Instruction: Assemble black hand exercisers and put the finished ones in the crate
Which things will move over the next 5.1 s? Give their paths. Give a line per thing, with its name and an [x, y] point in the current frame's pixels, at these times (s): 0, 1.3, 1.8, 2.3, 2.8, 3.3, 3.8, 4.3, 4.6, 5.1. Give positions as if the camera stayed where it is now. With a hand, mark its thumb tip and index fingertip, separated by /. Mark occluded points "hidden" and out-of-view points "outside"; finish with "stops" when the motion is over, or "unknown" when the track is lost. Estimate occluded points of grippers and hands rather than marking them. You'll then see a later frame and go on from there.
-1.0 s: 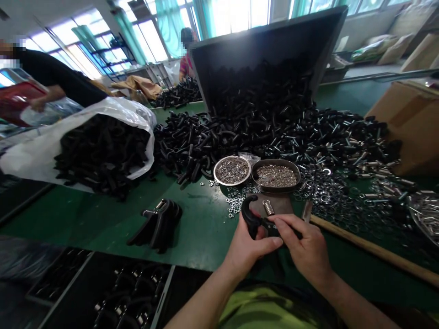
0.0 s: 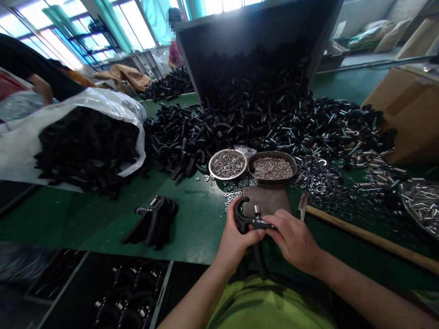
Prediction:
hammer with wooden handle: [360, 234] [360, 234] [360, 234] [360, 234] [360, 234] [360, 234] [356, 233] [316, 209] [315, 215] [352, 234]
black exerciser handle with spring and screw: [259, 243] [267, 229] stops
black hooked exerciser handle: [241, 224] [249, 223] [249, 223] [249, 223] [249, 223] [249, 223] [250, 221] stops
left hand: [261, 231]/[240, 198] [238, 207]/[236, 197] unknown
right hand: [269, 220]/[264, 217] [261, 193]/[265, 198] [218, 167]/[217, 169] [223, 161]/[222, 161] [252, 177]/[250, 178] [265, 194]/[256, 191] [306, 212]/[309, 206] [298, 199]/[288, 189] [287, 202]/[278, 193] [312, 221]/[306, 208]

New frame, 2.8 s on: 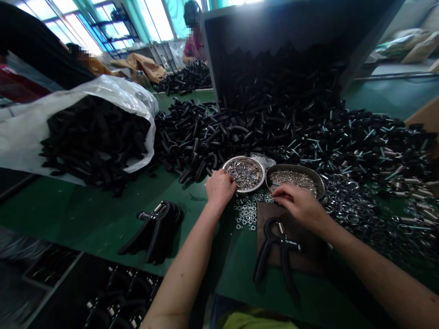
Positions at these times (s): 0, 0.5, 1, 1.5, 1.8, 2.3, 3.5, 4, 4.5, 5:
hammer with wooden handle: [367, 256] [367, 256] [397, 281] [355, 250] [361, 263] [417, 303] outside outside outside [429, 297]
black exerciser handle with spring and screw: [286, 259] [286, 259] [286, 262] [285, 260] [286, 261] [286, 259] [276, 253] stops
black hooked exerciser handle: [265, 249] [265, 249] [266, 247] [266, 244] [266, 245] [266, 242] [298, 256] stops
left hand: [232, 181]/[232, 184] [252, 209]/[250, 212] [281, 239]/[277, 242] [282, 242]/[280, 241] [284, 245]/[280, 239] [273, 251]/[284, 239] [284, 177]/[284, 176] [286, 182]/[285, 184] [270, 225]/[267, 226] [293, 244]/[292, 244]
right hand: [276, 197]/[272, 198] [288, 218]/[278, 213] [337, 248]/[341, 241] [337, 237]/[322, 220] [322, 238]/[308, 222] [347, 264]/[339, 243] [305, 179]/[301, 179] [296, 223]/[294, 225] [291, 223]/[290, 223] [349, 251]/[352, 243]

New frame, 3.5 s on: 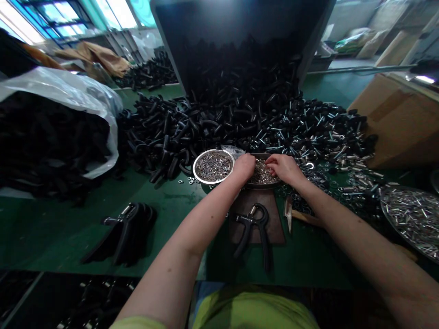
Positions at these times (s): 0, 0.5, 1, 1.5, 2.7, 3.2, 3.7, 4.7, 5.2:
hammer with wooden handle: [322, 224] [322, 224] [322, 224] [337, 238] [302, 229] [320, 239] [319, 242] [324, 249] [310, 225]
left hand: [252, 165]/[253, 164] [251, 169]/[251, 171] [234, 208]/[233, 210] [257, 222]/[256, 222] [256, 221]/[255, 223] [256, 221]/[255, 222] [255, 220]/[255, 223] [249, 239]/[245, 237] [249, 236]/[243, 235]
right hand: [268, 165]/[265, 165] [259, 204]/[258, 206] [256, 205]/[256, 205] [303, 221]/[306, 214] [290, 216]/[281, 208] [314, 226]/[298, 209] [313, 231]/[298, 214] [303, 244]/[287, 228] [293, 214]/[285, 201]

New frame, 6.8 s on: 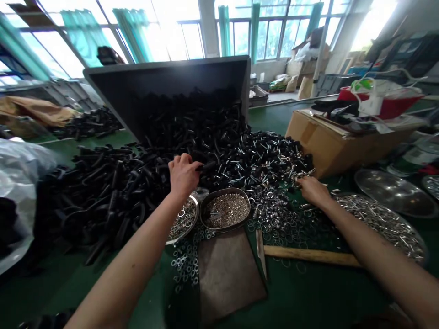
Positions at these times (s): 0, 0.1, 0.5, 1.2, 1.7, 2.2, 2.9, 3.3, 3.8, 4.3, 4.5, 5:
black plastic exerciser handle: [198, 167] [185, 179] [120, 266] [164, 277] outside outside [225, 326] outside outside outside outside [219, 327]
small steel spring: [299, 180] [296, 183] [279, 200] [222, 291] [211, 317] [223, 291] [231, 289] [232, 297] [221, 282] [219, 281] [216, 279] [222, 278]
left hand: [200, 171]/[201, 167] [190, 178]/[193, 170] [138, 267]/[125, 253] [159, 283]/[172, 268] outside/[204, 321] [217, 321]/[214, 307] outside/[244, 318] outside/[236, 325] [220, 301]/[231, 301] [218, 298]/[231, 300] [215, 295]/[228, 299] [209, 286]/[234, 297]
right hand: [301, 186]/[296, 186] [300, 186]/[296, 187] [278, 200]/[278, 199] [218, 300]/[219, 288] [203, 322]/[209, 324] [211, 301]/[216, 294] [217, 301]/[223, 298] [279, 225]/[277, 224] [276, 222]/[276, 223] [272, 217]/[273, 218] [271, 219]/[271, 219] [235, 285]/[231, 276]

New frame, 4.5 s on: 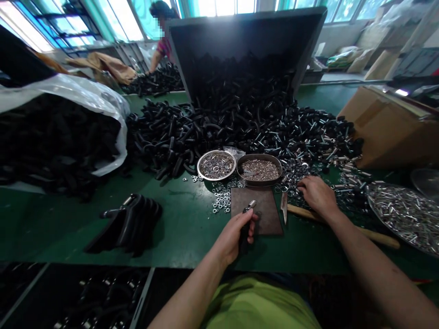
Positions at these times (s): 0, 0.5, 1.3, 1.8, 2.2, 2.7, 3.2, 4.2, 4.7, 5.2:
black plastic exerciser handle: [244, 231] [251, 228] [259, 218] [244, 215] [240, 216] [245, 223] [247, 225] [239, 221] [237, 217] [237, 213]
small steel spring: [252, 204] [257, 203] [263, 198] [252, 195] [233, 191] [235, 196] [236, 198] [228, 197] [229, 196] [230, 192]
adjusting screw with black knob: hidden hidden hidden [292, 144] [282, 164] [249, 206] [251, 208] [244, 207] [246, 209] [244, 205]
left hand: [252, 210]/[258, 219] [248, 203]/[262, 218] [261, 206]/[264, 221] [249, 197]/[254, 210] [235, 193]/[241, 202] [237, 200]/[241, 203] [240, 201]/[244, 202] [233, 202]/[237, 204] [233, 200]/[237, 200] [235, 199]/[238, 198]
right hand: [300, 186]/[299, 187] [269, 207]/[266, 203] [266, 210]/[258, 209] [290, 147]/[289, 144] [285, 166]/[281, 161] [256, 210]/[246, 208] [254, 209]/[246, 206] [247, 207]/[241, 197] [249, 204]/[242, 201] [247, 206]/[245, 201]

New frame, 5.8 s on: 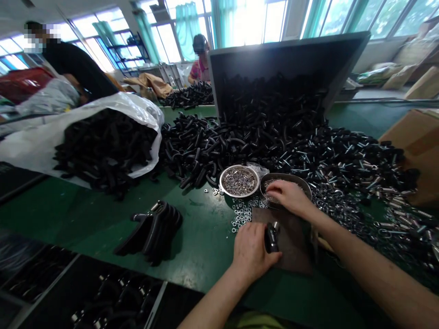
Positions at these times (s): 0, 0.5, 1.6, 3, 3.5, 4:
hammer with wooden handle: [357, 260] [357, 260] [357, 260] [357, 260] [357, 260] [390, 281]
small steel spring: [276, 227] [280, 231] hidden [267, 217] [275, 222] [282, 235]
adjusting screw with black knob: [272, 243] [273, 245] [274, 246] [261, 224] [267, 236] [273, 248]
left hand: [278, 254]/[268, 229] [278, 259]/[270, 232] [278, 260]/[269, 235] [254, 217]/[264, 226] [278, 241]/[274, 225] [277, 264]/[270, 234]
right hand: [268, 193]/[266, 195] [255, 187]/[253, 185] [276, 235]/[269, 236] [278, 227]/[277, 229] [278, 232]/[276, 232] [325, 248]/[327, 243]

